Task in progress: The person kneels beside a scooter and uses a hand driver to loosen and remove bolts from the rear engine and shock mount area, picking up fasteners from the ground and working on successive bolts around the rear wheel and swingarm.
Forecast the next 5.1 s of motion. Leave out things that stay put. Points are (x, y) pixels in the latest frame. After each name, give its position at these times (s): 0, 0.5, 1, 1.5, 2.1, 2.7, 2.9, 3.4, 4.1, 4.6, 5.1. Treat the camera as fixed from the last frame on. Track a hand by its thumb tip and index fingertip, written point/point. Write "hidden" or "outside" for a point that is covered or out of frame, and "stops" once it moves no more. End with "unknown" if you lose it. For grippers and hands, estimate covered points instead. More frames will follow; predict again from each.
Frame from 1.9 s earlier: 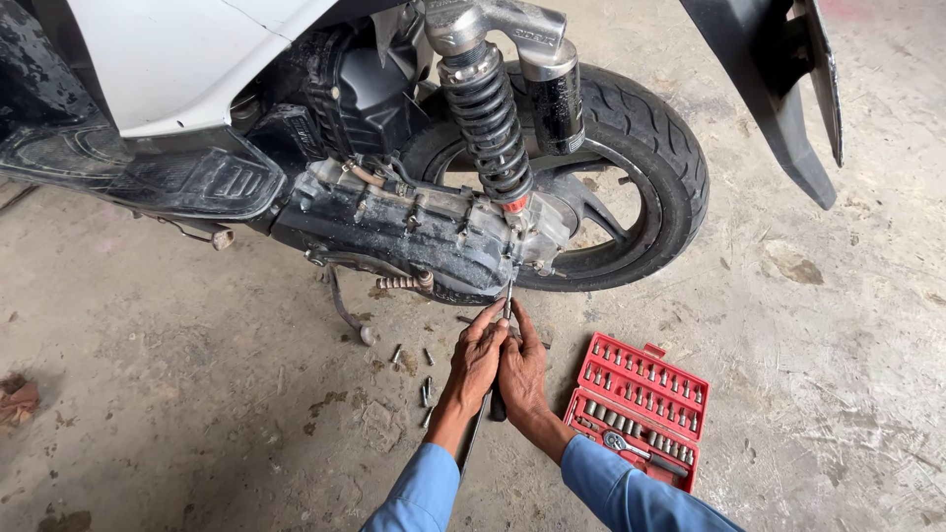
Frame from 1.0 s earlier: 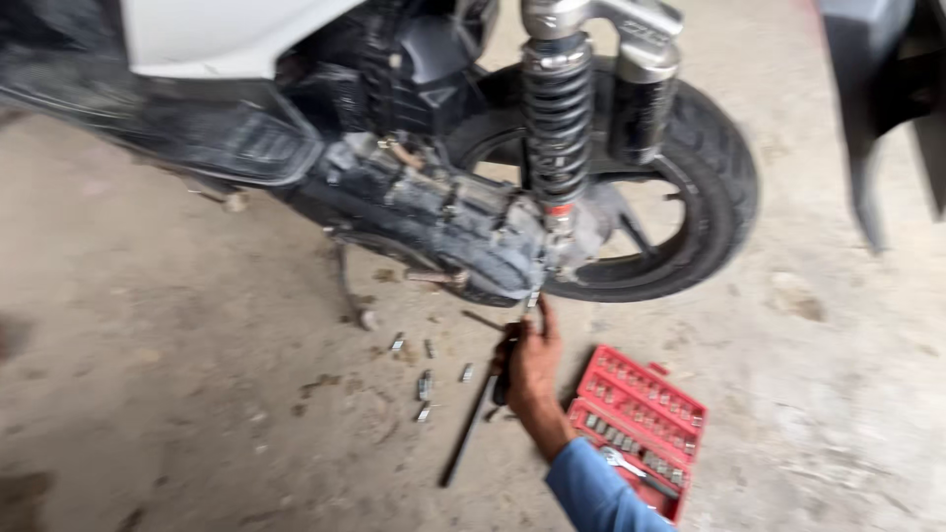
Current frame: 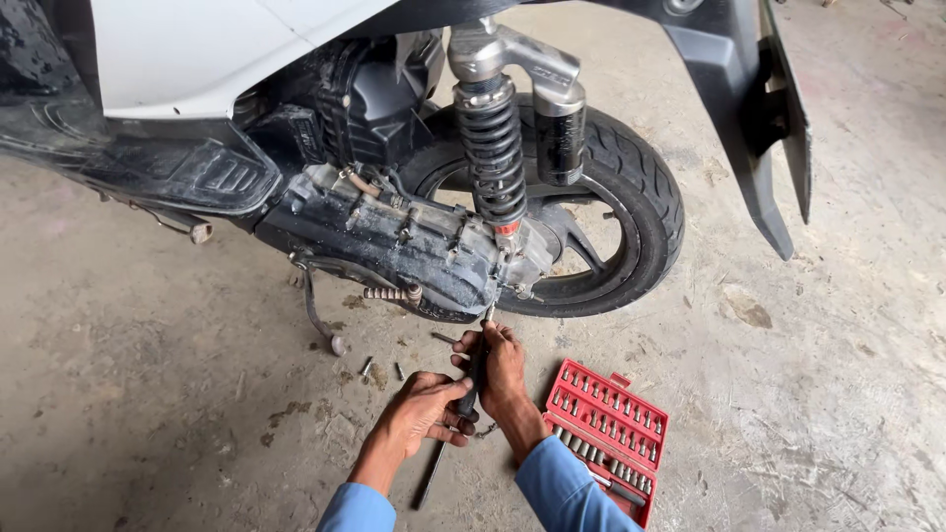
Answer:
left hand: (468, 380)/(465, 398) (479, 384)/(453, 384) (468, 373)/(473, 390) (480, 382)/(459, 376) (462, 380)/(458, 387) (457, 371)/(463, 387) (456, 377)/(467, 395) (474, 389)/(451, 386) (469, 385)/(460, 395) stops
right hand: (490, 321)/(484, 329) (477, 325)/(475, 339) (486, 326)/(469, 332) (473, 331)/(473, 344) (483, 331)/(470, 335) (485, 327)/(468, 337) (486, 327)/(467, 335) (471, 332)/(472, 345) (484, 329)/(472, 336) stops

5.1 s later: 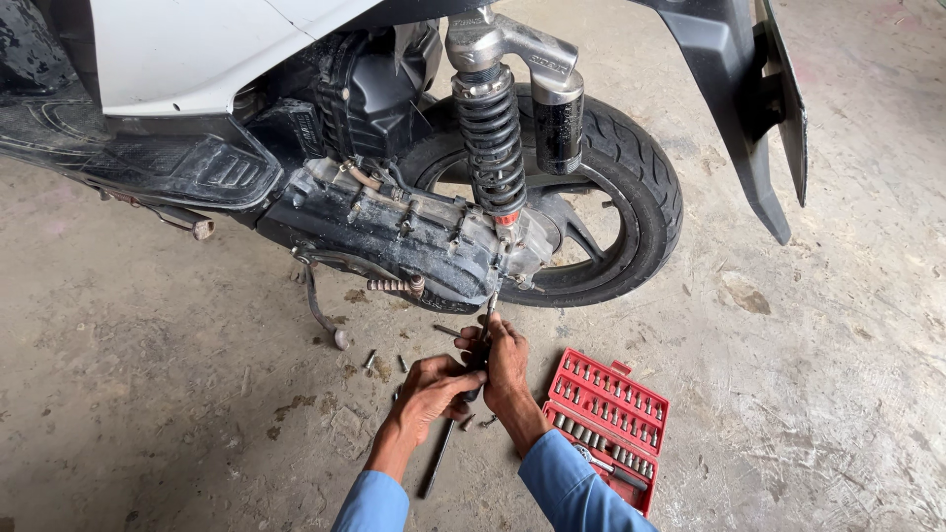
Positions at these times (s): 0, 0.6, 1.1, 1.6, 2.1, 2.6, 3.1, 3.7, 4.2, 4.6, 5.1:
left hand: (481, 376)/(469, 385) (485, 378)/(475, 383) (478, 373)/(472, 382) (484, 373)/(473, 380) (482, 373)/(469, 383) (481, 367)/(480, 385) (485, 380)/(467, 382) (462, 362)/(483, 377) (485, 371)/(469, 364) (488, 365)/(474, 365) (476, 335)/(484, 349)

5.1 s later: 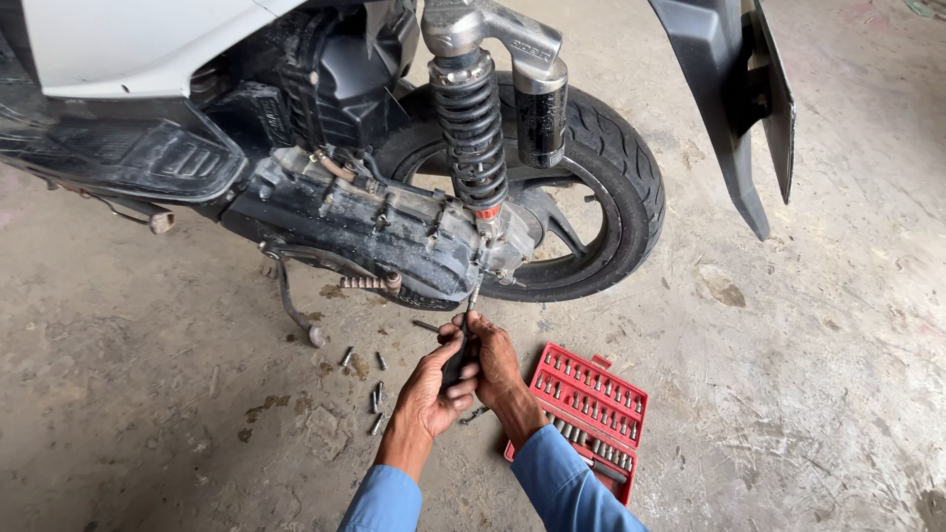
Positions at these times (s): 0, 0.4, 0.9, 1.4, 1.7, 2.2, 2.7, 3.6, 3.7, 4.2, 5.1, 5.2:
black-handled socket driver: (460, 344) (458, 345) (458, 343) (460, 354) (462, 372) (454, 402) (435, 396) (436, 389) (438, 389) (442, 381) (456, 351) (452, 350)
small silver bolt: (375, 424) (375, 424) (375, 424) (375, 424) (376, 418) (388, 376) (402, 327) (405, 310) (406, 309) (434, 299) (471, 271) (472, 270)
left hand: (455, 332)/(464, 346) (466, 338)/(474, 353) (470, 339)/(469, 360) (360, 387)/(361, 401) (380, 420)/(364, 417) (402, 411)/(389, 429) (405, 332)/(407, 336) (404, 321)/(408, 325) (406, 320)/(410, 327) (431, 310)/(438, 315) (458, 309)/(458, 296) (451, 307)/(451, 303)
right hand: (477, 314)/(460, 323) (474, 313)/(458, 323) (482, 302)/(470, 311) (472, 307)/(466, 316) (469, 328)/(465, 336) (444, 355)/(438, 368) (420, 347)/(414, 366) (424, 333)/(416, 350) (424, 332)/(418, 349) (437, 328)/(437, 312) (472, 298)/(470, 291) (468, 297)/(469, 290)

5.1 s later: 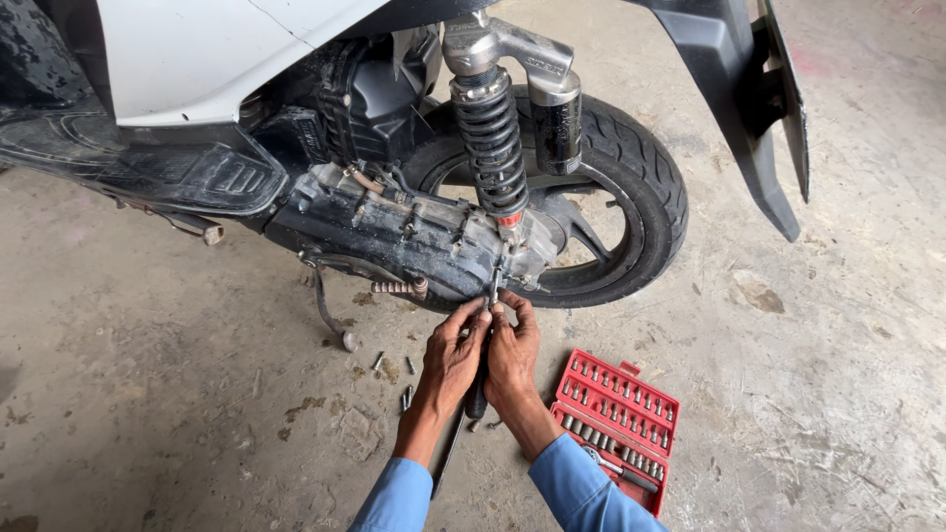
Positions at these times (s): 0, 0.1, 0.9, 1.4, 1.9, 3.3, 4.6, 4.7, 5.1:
black-handled socket driver: (483, 356) (480, 355) (486, 341) (474, 335) stops
left hand: (485, 314)/(485, 302) (477, 312)/(478, 309) (469, 355)/(475, 379) (473, 356)/(465, 363) (471, 342)/(471, 368) (465, 341)/(479, 361) (470, 349)/(476, 354) (470, 353)/(479, 352) (461, 346)/(474, 357)
right hand: (498, 304)/(497, 298) (495, 304)/(495, 297) (499, 286)/(496, 290) (474, 302)/(479, 322) (490, 305)/(473, 315) (494, 301)/(476, 309) (478, 313)/(472, 335) (474, 320)/(472, 344) (490, 325)/(462, 339)

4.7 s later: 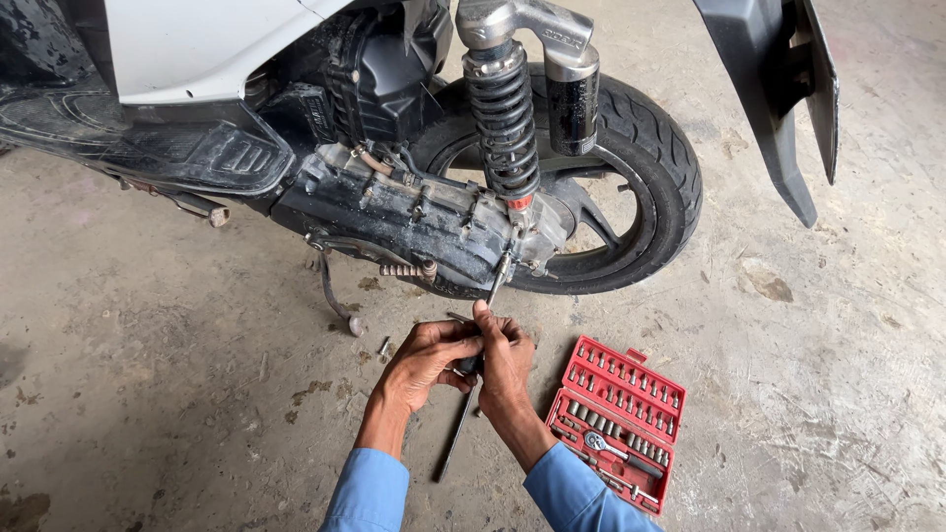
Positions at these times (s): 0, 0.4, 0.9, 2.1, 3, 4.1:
black-handled socket driver: (482, 322) (482, 321) (484, 318) (487, 319) (489, 322) (449, 309)
small silver bolt: (508, 253) (509, 251) (510, 250) (508, 253) (509, 255) (472, 250)
left hand: (478, 338)/(487, 337) (470, 331)/(482, 342) (475, 331)/(484, 336) (487, 342)/(478, 340) (485, 354)/(491, 342) (446, 328)/(439, 331)
right hand: (482, 305)/(480, 330) (499, 310)/(470, 325) (496, 304)/(475, 315) (485, 305)/(484, 317) (484, 319)/(488, 336) (443, 304)/(446, 317)

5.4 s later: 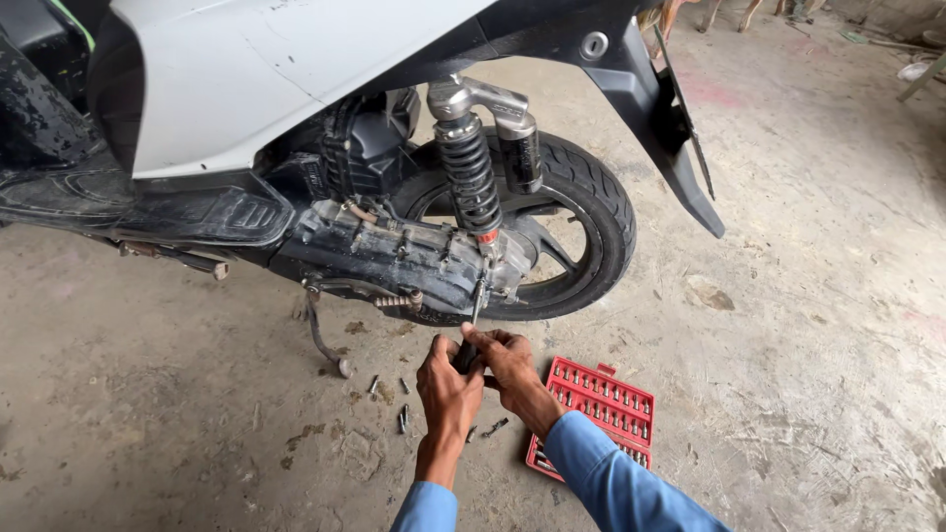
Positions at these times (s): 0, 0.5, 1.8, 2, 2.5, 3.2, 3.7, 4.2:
left hand: (482, 358)/(460, 354) (454, 340)/(469, 357) (471, 349)/(477, 363) (480, 359)/(469, 365) (451, 347)/(466, 360) (482, 354)/(453, 357) (472, 358)/(477, 366) (476, 352)/(474, 362)
right hand: (466, 328)/(470, 344) (481, 325)/(454, 339) (477, 325)/(451, 345) (469, 327)/(462, 347) (479, 331)/(455, 341) (475, 327)/(464, 342) (474, 324)/(457, 342) (475, 324)/(452, 343)

